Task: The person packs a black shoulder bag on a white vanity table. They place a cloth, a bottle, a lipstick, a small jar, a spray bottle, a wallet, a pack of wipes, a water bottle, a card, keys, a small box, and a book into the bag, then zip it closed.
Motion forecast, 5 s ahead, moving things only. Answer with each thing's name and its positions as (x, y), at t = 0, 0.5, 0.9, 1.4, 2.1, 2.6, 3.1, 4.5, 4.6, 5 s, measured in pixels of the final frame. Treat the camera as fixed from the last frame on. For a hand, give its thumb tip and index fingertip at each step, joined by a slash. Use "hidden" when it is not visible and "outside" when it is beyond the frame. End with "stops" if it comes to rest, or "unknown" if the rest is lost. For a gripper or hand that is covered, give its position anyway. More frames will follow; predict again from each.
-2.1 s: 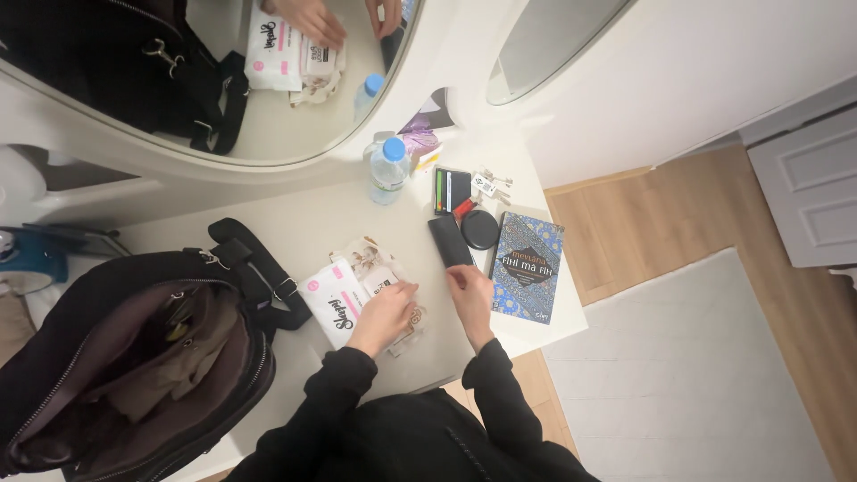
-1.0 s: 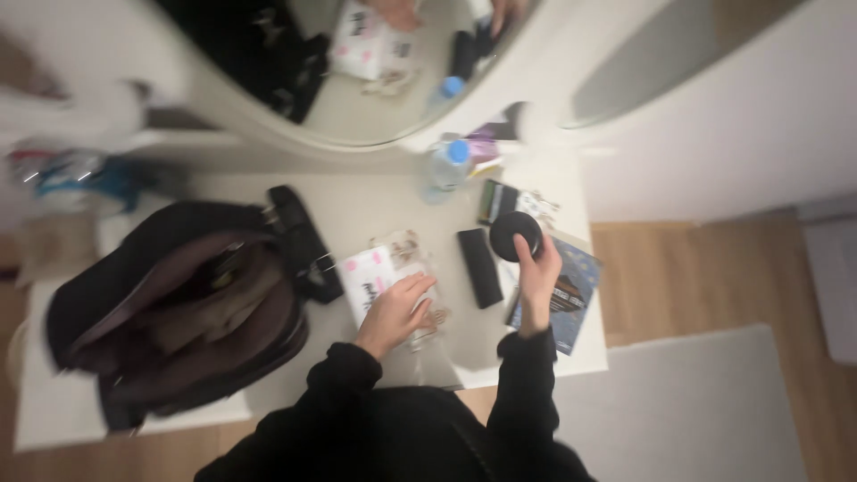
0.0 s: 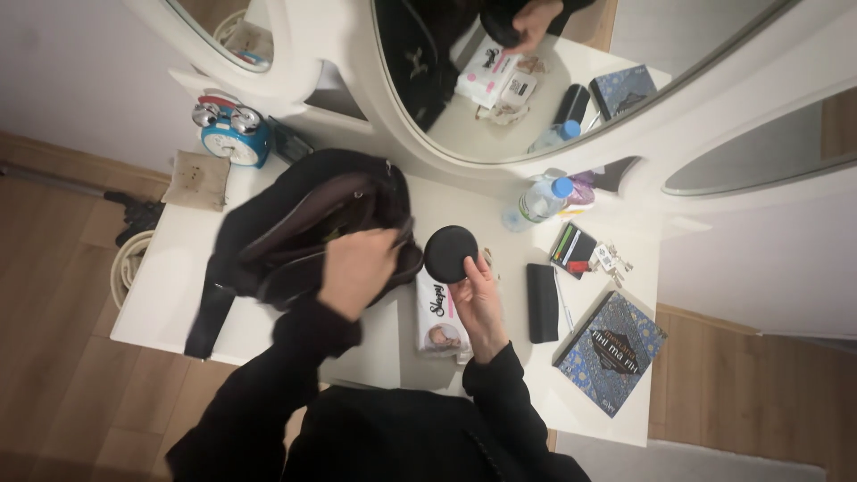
black shoulder bag: (319, 228) (330, 227) (331, 232) (323, 236) (322, 237) (341, 229) (341, 229) (334, 231) stops
round black case: (451, 253) (439, 290) (457, 288) hidden hidden hidden hidden hidden hidden hidden
thin white pen: (564, 303) (564, 303) (564, 303) (564, 303) (564, 303) (557, 294) (511, 291) (369, 251) (357, 254) hidden
left hand: (398, 248)/(392, 249) (367, 257)/(356, 248) (333, 227)/(326, 205) (374, 316)/(387, 311) (386, 303)/(401, 295) (494, 337)/(500, 337) (509, 269)/(521, 261) (377, 319)/(386, 315) (372, 318)/(389, 312) (407, 297)/(398, 275)
right hand: (469, 256)/(470, 238) (411, 294)/(411, 246) (437, 288)/(435, 259) (374, 283)/(364, 263) (390, 274)/(372, 264) (559, 306)/(564, 304) (509, 301)/(500, 302) (405, 243)/(402, 250) (388, 249)/(389, 257) (381, 259)/(360, 255)

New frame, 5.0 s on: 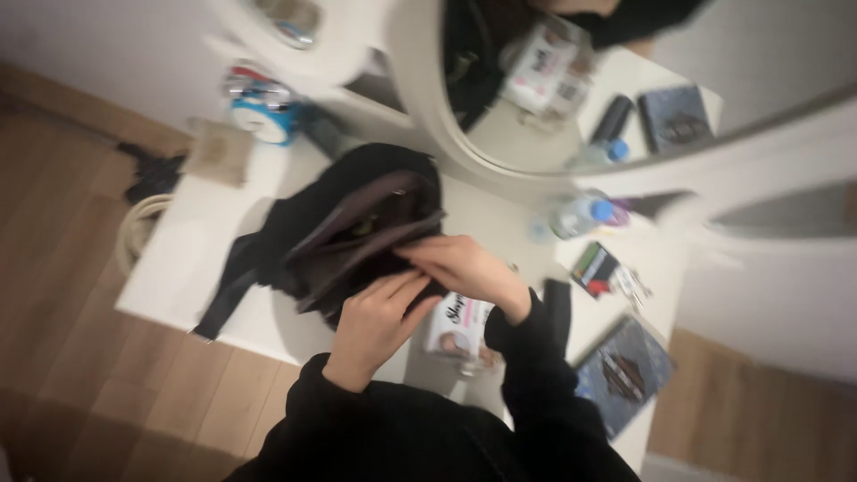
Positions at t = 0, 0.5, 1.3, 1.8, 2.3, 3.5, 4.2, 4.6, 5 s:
black shoulder bag: (355, 230) (355, 230) (355, 230) (355, 230) (368, 237) (374, 240) (374, 240) (374, 240) (381, 242)
long black glasses case: (557, 313) (590, 309) (617, 313) (529, 281) hidden hidden hidden hidden hidden
small red cosmetic bottle with silver cap: (600, 287) (600, 287) (600, 287) (600, 287) (600, 287) (612, 285) (512, 291) (499, 260) (441, 197)
left hand: (438, 302)/(430, 279) (549, 318)/(563, 307) (585, 305)/(582, 294) (490, 309)/(491, 295) (399, 334)/(399, 331) (574, 333)/(578, 306) (513, 290)/(508, 273) (464, 310)/(472, 292) (424, 303)/(427, 298)
right hand: (415, 262)/(394, 255) (558, 310)/(556, 298) (569, 326)/(593, 311) (527, 301)/(540, 263) (386, 302)/(383, 307) (602, 290)/(604, 282) (531, 301)/(522, 287) (498, 271)/(500, 252) (441, 223)/(443, 198)

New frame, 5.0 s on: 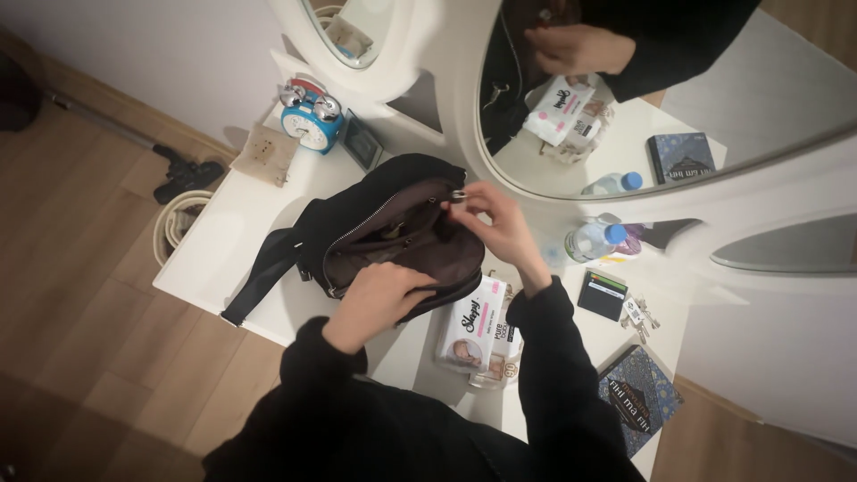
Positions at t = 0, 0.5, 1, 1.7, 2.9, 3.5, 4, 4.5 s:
small red cosmetic bottle with silver cap: (455, 198) (412, 221) hidden hidden hidden hidden hidden hidden
beige Pure wipes pack: (505, 337) (505, 337) (505, 337) (505, 337) (505, 337) (507, 330) (509, 330) (516, 257)
left hand: (430, 291)/(432, 288) (384, 259)/(375, 264) (409, 239)/(408, 233) (395, 237)/(392, 228) (429, 257)/(434, 252) (488, 337)/(473, 297) (469, 326)/(444, 298) (487, 351)/(458, 292)
right hand: (454, 219)/(458, 196) (415, 226)/(412, 222) (431, 226)/(425, 214) (410, 225)/(414, 230) (448, 249)/(430, 234) (517, 334)/(515, 325) (512, 329)/(518, 325) (531, 275)/(525, 260)

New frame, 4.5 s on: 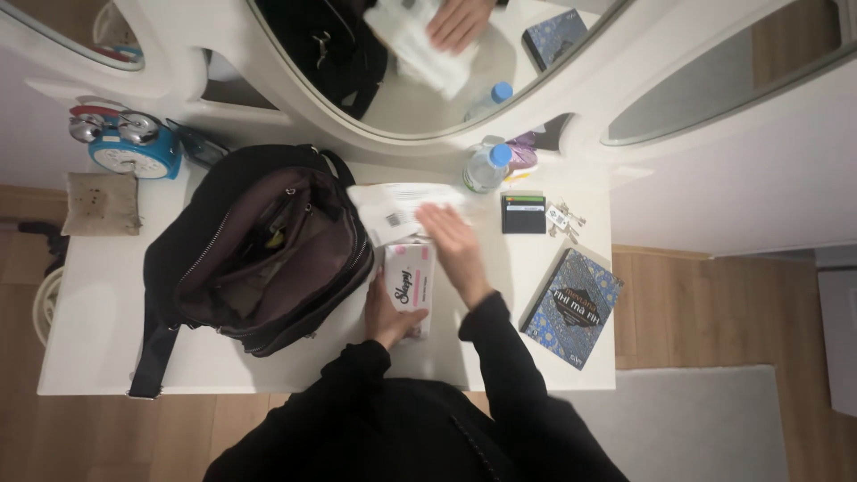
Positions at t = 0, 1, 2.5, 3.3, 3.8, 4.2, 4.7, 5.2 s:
black shoulder bag: (265, 248) (265, 248) (265, 248) (260, 238) (271, 264) (290, 271) (291, 242) (293, 260)
white and pink Sleepy wipes pack: (406, 288) (405, 285) (429, 281) (381, 290) (344, 166) (302, 220) (267, 278) (288, 283)
left hand: (425, 313)/(379, 266) (398, 287)/(377, 267) (412, 291)/(403, 260) (310, 310)/(314, 295) (289, 304)/(288, 300) (305, 289)/(310, 277) (279, 235)/(277, 229) (270, 255)/(265, 255)
right hand: (432, 225)/(418, 213) (460, 273)/(453, 261) (415, 283)/(421, 275) (398, 318)/(375, 266) (362, 214)/(354, 167) (322, 249)/(296, 199) (296, 262)/(257, 256) (278, 300)/(271, 277)

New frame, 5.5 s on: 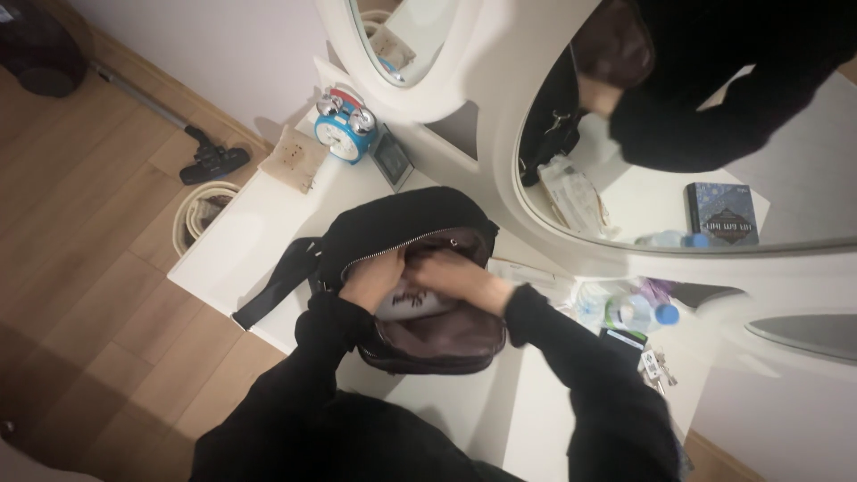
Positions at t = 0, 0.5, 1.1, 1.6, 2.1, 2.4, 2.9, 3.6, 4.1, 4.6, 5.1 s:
black shoulder bag: (415, 276) (402, 264) (412, 250) (412, 250) (412, 250) (412, 250) (412, 250) (413, 260) (402, 254) (355, 217) (355, 217)
white and pink Sleepy wipes pack: (412, 297) (406, 270) stops
black card holder: (623, 347) (623, 347) (623, 347) (635, 331) (574, 367) (569, 340) (523, 295) (436, 281) (436, 260) stops
left hand: (400, 254)/(396, 246) (397, 240)/(393, 237) (539, 331)/(546, 312) (541, 402)/(549, 392) (531, 377)/(523, 347) (548, 324)/(558, 311) (494, 318)/(496, 272) (425, 333)/(437, 324) (446, 326)/(452, 306) (583, 390)/(600, 380) (621, 387)/(624, 370)
right hand: (414, 282)/(410, 281) (431, 288)/(415, 285) (546, 316)/(554, 303) (611, 328)/(656, 335) (576, 374)/(581, 358) (604, 346)/(591, 340) (561, 296)/(546, 278) (429, 271)/(424, 269) (476, 253)/(464, 245) (560, 374)/(559, 364) (644, 371)/(651, 358)

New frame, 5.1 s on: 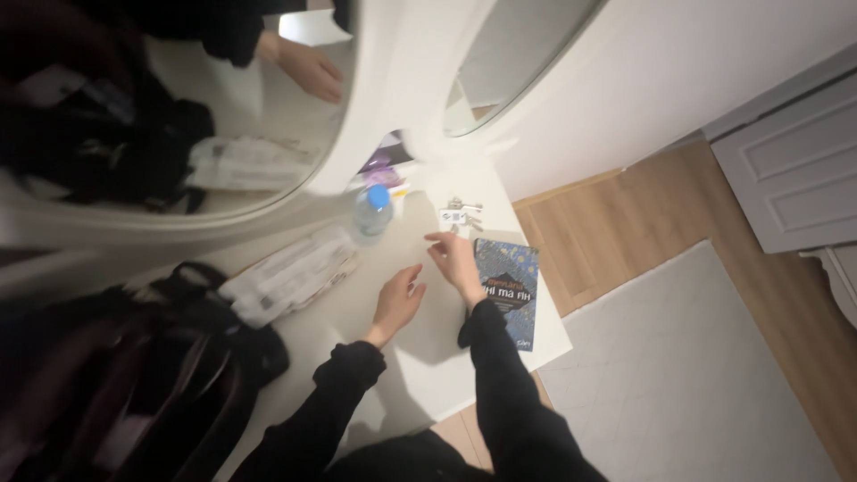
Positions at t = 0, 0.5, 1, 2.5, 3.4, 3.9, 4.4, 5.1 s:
black shoulder bag: (127, 388) (127, 388) (127, 388) (127, 388) (158, 350) (173, 337) stops
bunch of keys with white tag: (459, 216) (446, 215) (467, 234) (349, 337) (260, 422) hidden hidden hidden
left hand: (423, 284)/(419, 266) (437, 215)/(441, 195) (453, 201)/(443, 200) (278, 335)/(301, 303) outside (88, 477)/(82, 481) (57, 474)/(53, 476) (54, 477)/(54, 477)
right hand: (430, 250)/(426, 236) (452, 215)/(455, 215) (503, 223)/(496, 226) (377, 315)/(341, 296) (208, 469)/(204, 461) (202, 474)/(210, 470) (200, 459)/(192, 446) outside/(143, 434)

